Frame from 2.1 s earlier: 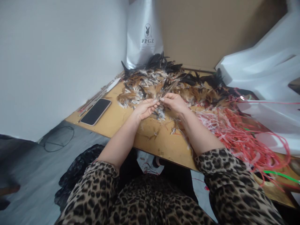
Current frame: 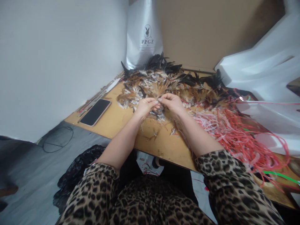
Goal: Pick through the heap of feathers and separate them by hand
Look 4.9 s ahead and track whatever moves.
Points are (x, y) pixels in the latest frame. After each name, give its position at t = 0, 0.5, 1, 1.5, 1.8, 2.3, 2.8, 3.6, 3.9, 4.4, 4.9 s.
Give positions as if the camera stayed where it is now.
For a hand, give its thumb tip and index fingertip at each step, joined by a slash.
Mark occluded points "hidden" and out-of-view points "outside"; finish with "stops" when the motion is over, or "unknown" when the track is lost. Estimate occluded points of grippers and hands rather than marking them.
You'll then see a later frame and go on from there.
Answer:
small bunch of brown feathers: (157, 92) (157, 92) (147, 88) (146, 88) (143, 87) (143, 87) (150, 90) (153, 93) stops
left hand: (159, 102)/(159, 102) (159, 100)/(158, 102) (149, 94)/(150, 95) (149, 94)/(149, 95) (147, 93)/(147, 95) (147, 94)/(147, 94) (152, 98)/(153, 98) (157, 102)/(157, 103) (157, 102)/(156, 103) (157, 102)/(155, 103) (159, 103)/(158, 104)
right hand: (158, 99)/(161, 100) (159, 99)/(161, 101) (158, 113)/(158, 114) (161, 120)/(160, 121) (162, 116)/(161, 117) (162, 117)/(162, 119) (164, 100)/(165, 101) (160, 100)/(160, 102) (158, 102)/(160, 103) (159, 103)/(160, 104) (159, 99)/(160, 101)

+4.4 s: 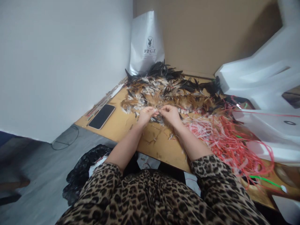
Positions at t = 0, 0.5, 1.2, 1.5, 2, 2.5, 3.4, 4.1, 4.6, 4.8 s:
small bunch of brown feathers: (154, 102) (156, 103) (156, 103) (156, 103) (157, 103) (158, 104) (155, 105) (144, 100) stops
left hand: (158, 110)/(155, 110) (159, 111)/(158, 111) (159, 112)/(159, 112) (159, 112)/(160, 113) (160, 114)/(161, 113) (160, 113)/(161, 115) (157, 111)/(158, 110) (147, 105)/(147, 103) stops

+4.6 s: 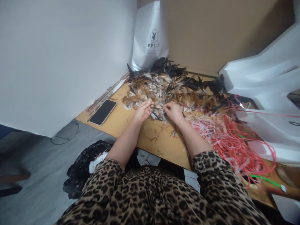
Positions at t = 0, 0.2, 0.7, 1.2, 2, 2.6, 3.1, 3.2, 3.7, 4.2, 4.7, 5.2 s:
small bunch of brown feathers: (148, 96) (148, 95) (151, 97) (155, 100) (156, 100) (157, 100) (157, 100) (155, 99) (153, 98) (157, 101) stops
left hand: (150, 102)/(151, 101) (151, 102)/(152, 101) (153, 104)/(154, 103) (158, 107)/(160, 107) (159, 107)/(159, 109) (160, 107)/(160, 109) (160, 107)/(159, 109) (158, 106)/(158, 107) (156, 104)/(156, 103) (162, 109)/(162, 110) stops
right hand: (164, 108)/(163, 108) (162, 108)/(161, 107) (165, 104)/(166, 106) (163, 106)/(163, 106) (161, 106)/(163, 108) (162, 104)/(165, 107) (163, 103)/(165, 107) (164, 102)/(166, 106) (165, 101)/(164, 103) (162, 103)/(165, 109) stops

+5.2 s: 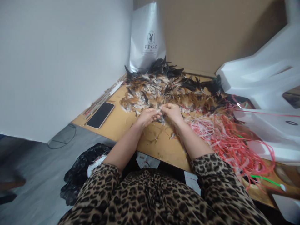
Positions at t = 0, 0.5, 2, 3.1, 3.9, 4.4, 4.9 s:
small bunch of brown feathers: (157, 103) (156, 103) (155, 102) (151, 99) (153, 100) (155, 101) (156, 101)
left hand: (160, 111)/(160, 112) (160, 111)/(160, 113) (157, 108)/(158, 108) (152, 105)/(153, 104) (155, 107)/(156, 107) (157, 109)/(158, 109) (159, 109)/(158, 110)
right hand: (160, 107)/(160, 107) (159, 108)/(161, 105) (157, 111)/(158, 107) (167, 107)/(167, 107) (166, 103)/(166, 105) (159, 106)/(160, 106) (159, 106)/(160, 108)

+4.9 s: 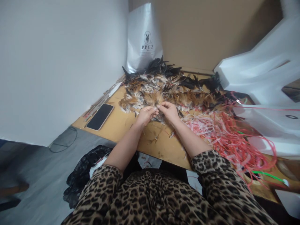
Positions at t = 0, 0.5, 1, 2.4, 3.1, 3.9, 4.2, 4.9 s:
right hand: (157, 106)/(159, 107) (160, 105)/(160, 107) (163, 107)/(162, 105) (158, 107)/(159, 107) (157, 106)/(160, 108) (162, 102)/(163, 102) (157, 106)/(158, 107) (157, 109)/(162, 112)

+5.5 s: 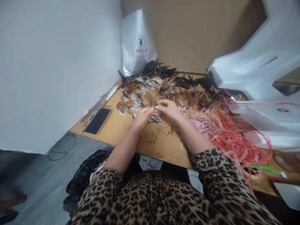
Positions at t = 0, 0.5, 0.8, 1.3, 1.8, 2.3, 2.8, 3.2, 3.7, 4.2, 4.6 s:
small bunch of brown feathers: (151, 101) (155, 104) (162, 107) (162, 105) (160, 106) (162, 107) (164, 110) (165, 113) (161, 112) (165, 112) (165, 113)
thin pink plastic strip: hidden hidden hidden (180, 129) (179, 127) (174, 125) (174, 122) (175, 121) (179, 117) (173, 119) (171, 122)
left hand: (154, 109)/(156, 110) (160, 109)/(161, 108) (166, 111)/(167, 111) (163, 110)/(165, 111) (160, 112)/(162, 112) (163, 114)/(166, 115) (166, 117)/(168, 117) (168, 121)/(170, 121) (165, 118)/(166, 118) (167, 119)/(169, 120) (167, 119)/(169, 120)
right hand: (156, 108)/(156, 106) (160, 112)/(160, 105) (166, 113)/(166, 107) (185, 135)/(185, 138) (179, 130)/(181, 131) (174, 118)/(174, 117) (175, 116)/(175, 114) (179, 111)/(180, 109) (185, 113)/(186, 114) (173, 117)/(173, 114) (171, 117)/(171, 117)

